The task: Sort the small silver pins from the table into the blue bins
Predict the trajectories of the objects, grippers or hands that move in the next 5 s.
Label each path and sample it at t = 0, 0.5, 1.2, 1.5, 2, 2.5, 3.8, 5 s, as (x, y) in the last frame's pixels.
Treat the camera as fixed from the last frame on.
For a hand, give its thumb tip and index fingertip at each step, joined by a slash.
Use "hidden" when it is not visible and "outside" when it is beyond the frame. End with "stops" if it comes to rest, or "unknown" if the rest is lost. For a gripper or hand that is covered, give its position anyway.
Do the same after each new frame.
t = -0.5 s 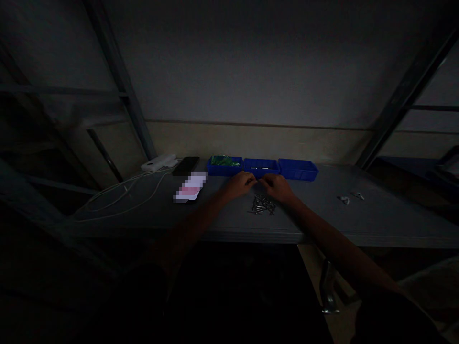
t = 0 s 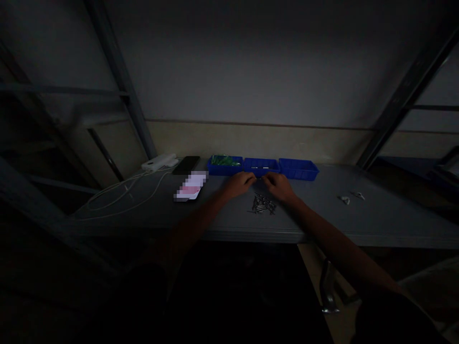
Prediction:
small silver pin: (258, 179) (259, 178) (258, 178) (260, 178) (259, 178) (300, 168) hidden hidden
small silver pin: hidden hidden hidden hidden hidden hidden (255, 193) (258, 178)
left hand: (255, 179)/(255, 183) (255, 179)/(255, 183) (253, 178)/(255, 182) (255, 178)/(255, 181) (254, 176)/(254, 181) (264, 196)/(264, 195) (253, 193)/(255, 193) (253, 179)/(254, 178)
right hand: (263, 178)/(263, 183) (262, 176)/(263, 180) (263, 176)/(262, 178) (264, 175)/(264, 181) (265, 176)/(266, 182) (299, 164)/(297, 169) (283, 169)/(284, 175) (261, 179)/(259, 181)

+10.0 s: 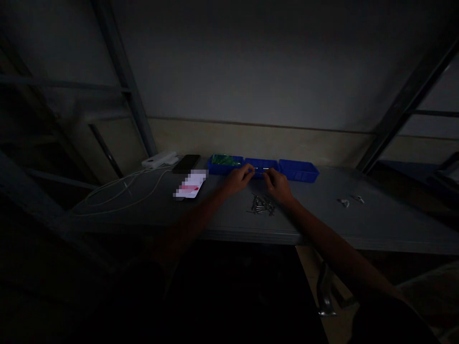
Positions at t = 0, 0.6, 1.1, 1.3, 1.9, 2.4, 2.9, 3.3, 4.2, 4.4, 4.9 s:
small silver pin: (260, 172) (259, 173) (259, 172) (260, 173) (259, 173) (258, 174) (260, 173) (259, 172) (259, 174) (272, 170) (299, 169)
left hand: (254, 174)/(255, 173) (254, 173)/(255, 174) (254, 172)/(255, 173) (255, 172)/(255, 174) (254, 172)/(254, 175) (254, 173)/(254, 175) (255, 174)/(255, 174) (255, 174)/(255, 175) (253, 174)/(254, 177) (255, 188)/(256, 187) (252, 196)/(252, 196)
right hand: (264, 175)/(263, 178) (263, 176)/(262, 177) (262, 176)/(262, 176) (263, 175)/(262, 177) (263, 175)/(262, 176) (262, 177)/(262, 175) (264, 175)/(263, 179) (263, 175)/(262, 177) (264, 175)/(263, 176) (274, 170)/(273, 171) (299, 167)/(299, 168)

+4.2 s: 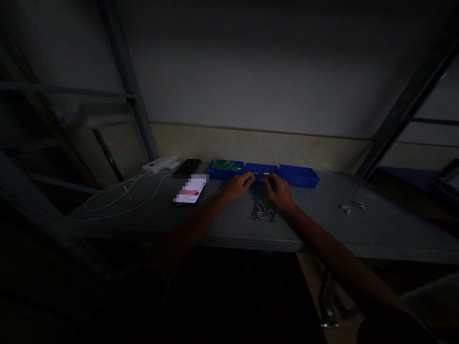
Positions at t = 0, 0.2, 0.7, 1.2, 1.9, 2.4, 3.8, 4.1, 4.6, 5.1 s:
small silver pin: (260, 180) (273, 175) (300, 174) hidden hidden hidden hidden hidden hidden hidden
small silver pin: hidden hidden hidden (255, 198) (256, 187) (256, 186) (265, 186) stops
left hand: (254, 179)/(255, 182) (255, 193)/(257, 192) (253, 201)/(253, 201) (253, 198)/(253, 199) (253, 190)/(253, 192) (252, 186)/(253, 187) (259, 192)/(260, 189) (260, 192)/(259, 190) (261, 194)/(260, 190) (259, 190)/(258, 189)
right hand: (265, 180)/(264, 182) (274, 176)/(274, 176) (299, 173)/(300, 173) (291, 173)/(292, 175) (256, 189)/(256, 187) (260, 187)/(258, 187) (270, 189)/(269, 194) (268, 192)/(267, 197) (270, 190)/(267, 191) (270, 192)/(268, 187)

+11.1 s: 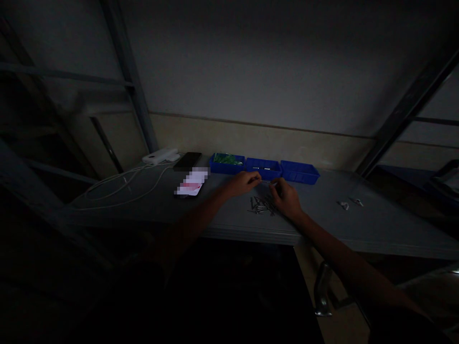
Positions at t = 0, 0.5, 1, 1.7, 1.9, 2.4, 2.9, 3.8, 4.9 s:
small silver pin: (266, 181) (266, 181) (266, 181) (266, 182) (266, 182) (262, 185) (269, 181) (270, 167) hidden
left hand: (261, 182)/(261, 183) (261, 182)/(261, 182) (260, 181)/(260, 183) (260, 181)/(261, 183) (260, 181)/(261, 184) (261, 179)/(259, 185) (263, 178)/(266, 181) (266, 196)/(269, 196) (257, 180)/(259, 180)
right hand: (271, 186)/(270, 185) (271, 186)/(270, 187) (270, 188)/(269, 187) (269, 188)/(268, 188) (269, 188)/(268, 188) (263, 192)/(264, 192) (269, 187)/(268, 190) (271, 170)/(270, 172) (263, 179)/(261, 182)

